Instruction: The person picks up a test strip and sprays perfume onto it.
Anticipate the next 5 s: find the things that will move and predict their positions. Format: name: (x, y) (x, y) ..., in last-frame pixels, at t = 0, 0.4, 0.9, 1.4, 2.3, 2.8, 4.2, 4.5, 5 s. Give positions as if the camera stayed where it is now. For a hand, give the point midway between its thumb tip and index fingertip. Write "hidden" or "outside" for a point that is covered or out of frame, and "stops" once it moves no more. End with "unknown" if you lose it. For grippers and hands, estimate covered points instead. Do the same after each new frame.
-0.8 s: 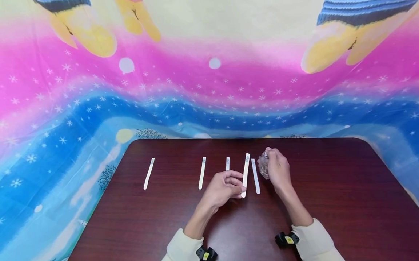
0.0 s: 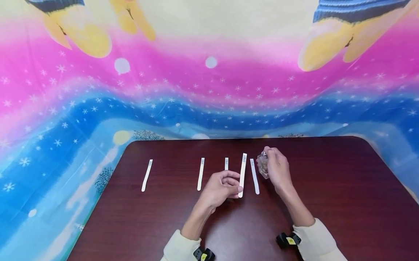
glass perfume bottle: (263, 165) (264, 165) (276, 170) (283, 170) (288, 172) stops
white paper test strip: (242, 175) (241, 176) (229, 174) (208, 171) (184, 169) (176, 169) (173, 174) stops
left hand: (245, 184) (242, 184) (230, 182) (209, 178) (184, 176) (176, 176) (173, 180) (172, 180) (179, 177)
right hand: (268, 151) (269, 152) (282, 154) (288, 155) (294, 157) stops

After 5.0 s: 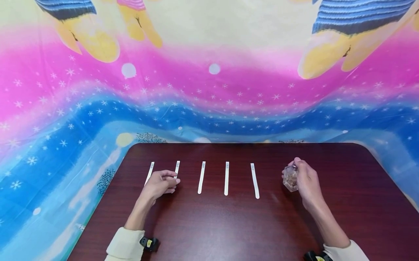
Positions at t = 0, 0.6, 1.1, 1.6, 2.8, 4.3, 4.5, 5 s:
glass perfume bottle: (290, 178) (290, 178) (289, 177) (289, 177) (287, 177) (282, 175) (280, 176) (278, 174)
white paper test strip: (202, 178) (202, 178) (202, 178) (202, 178) (206, 177) (213, 174) (215, 173) (224, 172)
left hand: (180, 179) (196, 179) (202, 180) (204, 183) (203, 184) (214, 181) (217, 181) (226, 179)
right hand: (296, 162) (295, 162) (295, 162) (294, 162) (293, 161) (288, 160) (286, 160) (284, 159)

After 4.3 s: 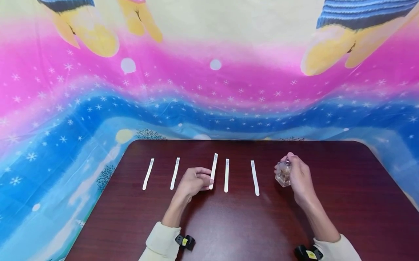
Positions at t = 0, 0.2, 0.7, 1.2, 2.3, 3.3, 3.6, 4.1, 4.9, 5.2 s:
glass perfume bottle: (283, 173) (281, 173) (279, 172) (273, 171) (267, 169) stops
white paper test strip: (213, 171) (216, 171) (224, 169) (231, 169) (238, 172) (244, 174) (247, 175) (248, 176) stops
left hand: (214, 178) (217, 178) (226, 177) (232, 177) (238, 180) (246, 182) (248, 183) (250, 183) stops
right hand: (289, 158) (286, 158) (285, 157) (279, 156) (272, 154) (270, 156) (270, 156) (269, 158) (270, 159) (273, 157)

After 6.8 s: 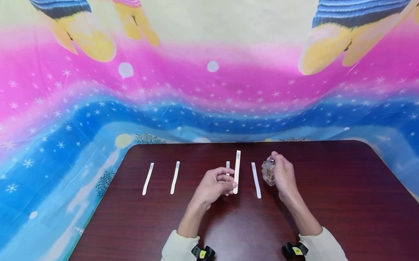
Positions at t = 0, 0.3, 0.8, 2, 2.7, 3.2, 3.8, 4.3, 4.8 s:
white paper test strip: (237, 172) (233, 174) (221, 171) (202, 175) stops
left hand: (238, 180) (234, 180) (222, 179) (204, 182) (203, 183) (203, 183) (201, 181) (204, 180) (212, 179)

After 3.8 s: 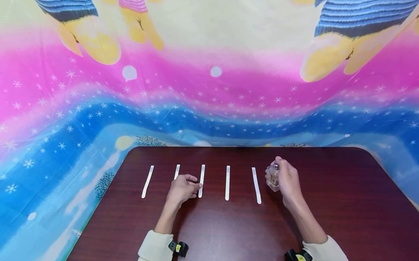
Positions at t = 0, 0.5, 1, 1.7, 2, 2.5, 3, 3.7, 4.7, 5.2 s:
glass perfume bottle: (272, 177) (273, 177) (274, 177) (277, 176) (278, 175) (286, 173) (293, 173) stops
left hand: (202, 184) (205, 184) (212, 183) (219, 186) (221, 188) (227, 188) (229, 187) (230, 189) (231, 189) (237, 193)
right hand: (277, 162) (278, 161) (279, 161) (282, 160) (284, 160) (292, 156) (300, 156) stops

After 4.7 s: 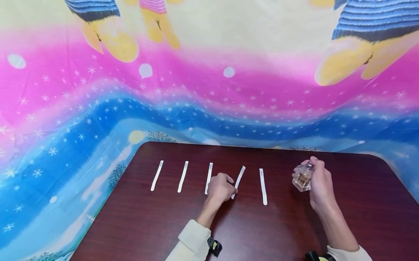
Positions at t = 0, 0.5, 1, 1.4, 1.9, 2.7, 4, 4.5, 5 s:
glass perfume bottle: (302, 178) (302, 177) (299, 179) (297, 180) (295, 181) (294, 181) (291, 176) (295, 178) (298, 181)
white paper test strip: (238, 182) (242, 186) (246, 182) (248, 181) (253, 181) (264, 183) (267, 183) (262, 183) (252, 180)
left hand: (238, 188) (244, 193) (248, 190) (251, 187) (256, 187) (266, 190) (270, 190) (264, 190) (254, 187)
right hand: (311, 160) (309, 161) (307, 162) (305, 163) (302, 164) (299, 165) (297, 161) (302, 163) (305, 165)

